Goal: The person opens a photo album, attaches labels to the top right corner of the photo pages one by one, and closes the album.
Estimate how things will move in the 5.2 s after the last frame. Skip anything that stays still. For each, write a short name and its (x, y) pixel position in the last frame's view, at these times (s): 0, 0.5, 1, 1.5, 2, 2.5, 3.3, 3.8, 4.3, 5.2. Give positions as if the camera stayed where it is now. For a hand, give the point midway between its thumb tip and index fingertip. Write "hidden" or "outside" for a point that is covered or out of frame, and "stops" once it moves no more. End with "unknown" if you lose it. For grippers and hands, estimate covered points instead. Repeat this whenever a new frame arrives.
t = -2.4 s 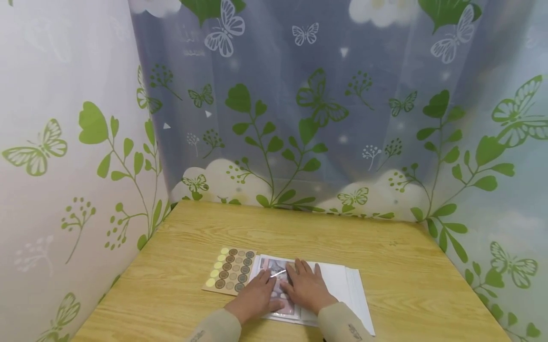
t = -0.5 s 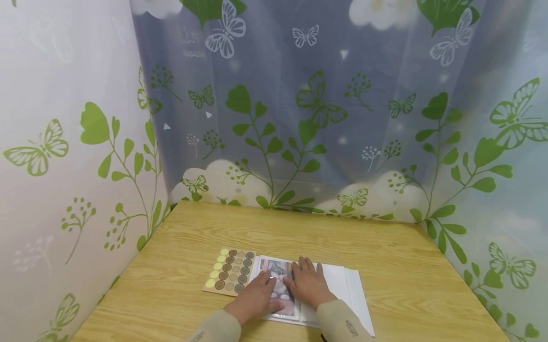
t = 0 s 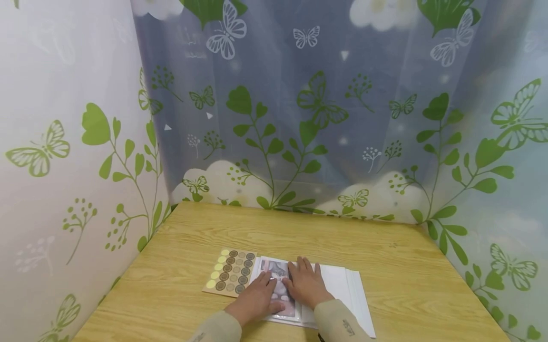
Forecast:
sheet of round stickers: (231, 272) (231, 272) (231, 272) (231, 272) (220, 268) (213, 266) stops
left hand: (280, 286) (281, 286) (280, 286) (278, 279) (265, 269) (258, 268) (259, 271) stops

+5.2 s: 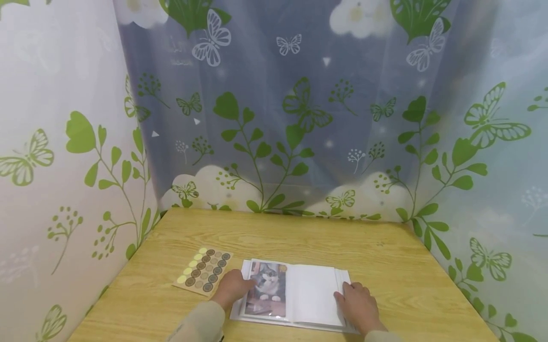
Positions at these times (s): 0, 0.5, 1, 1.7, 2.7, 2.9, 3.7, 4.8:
white photo album: (292, 295) (292, 295) (292, 295) (292, 295) (284, 288) (284, 287) (295, 287) (306, 285)
left hand: (250, 276) (248, 272) (246, 271) (246, 272) (245, 254) (252, 251) (280, 255) (297, 271)
right hand: (338, 285) (334, 282) (333, 283) (333, 283) (317, 280) (315, 280) (322, 276) (350, 264)

